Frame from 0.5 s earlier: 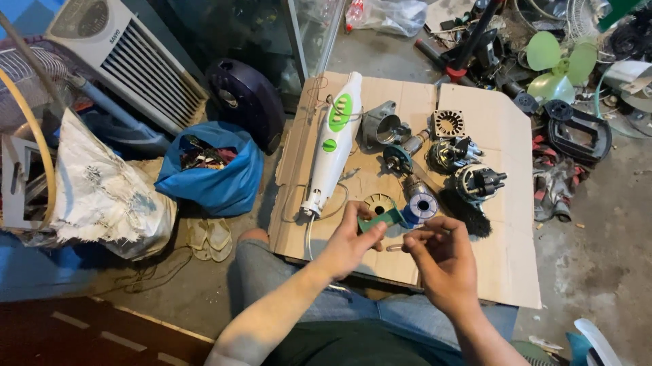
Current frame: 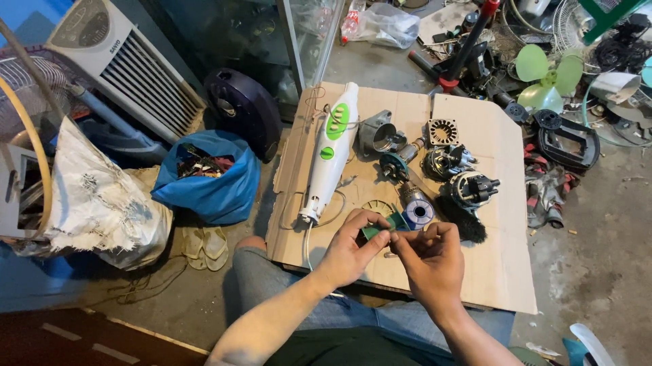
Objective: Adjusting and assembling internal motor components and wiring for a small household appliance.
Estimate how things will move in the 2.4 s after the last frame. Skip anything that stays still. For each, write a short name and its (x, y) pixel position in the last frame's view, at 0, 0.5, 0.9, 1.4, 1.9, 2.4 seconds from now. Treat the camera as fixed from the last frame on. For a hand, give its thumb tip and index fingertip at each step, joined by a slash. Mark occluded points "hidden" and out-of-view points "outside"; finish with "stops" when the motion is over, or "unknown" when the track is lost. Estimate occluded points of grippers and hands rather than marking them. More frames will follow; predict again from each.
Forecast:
green plastic bracket: (382, 228) (378, 234) (374, 244) (369, 231) stops
left hand: (386, 237)/(387, 227) (370, 231)/(367, 230) (372, 241)/(367, 240) (367, 226)/(366, 228) (368, 236)/(367, 228) (368, 235)/(367, 229)
right hand: (397, 240)/(424, 239) (397, 251)/(389, 246) (381, 239)/(379, 239) (375, 237)/(370, 236) stops

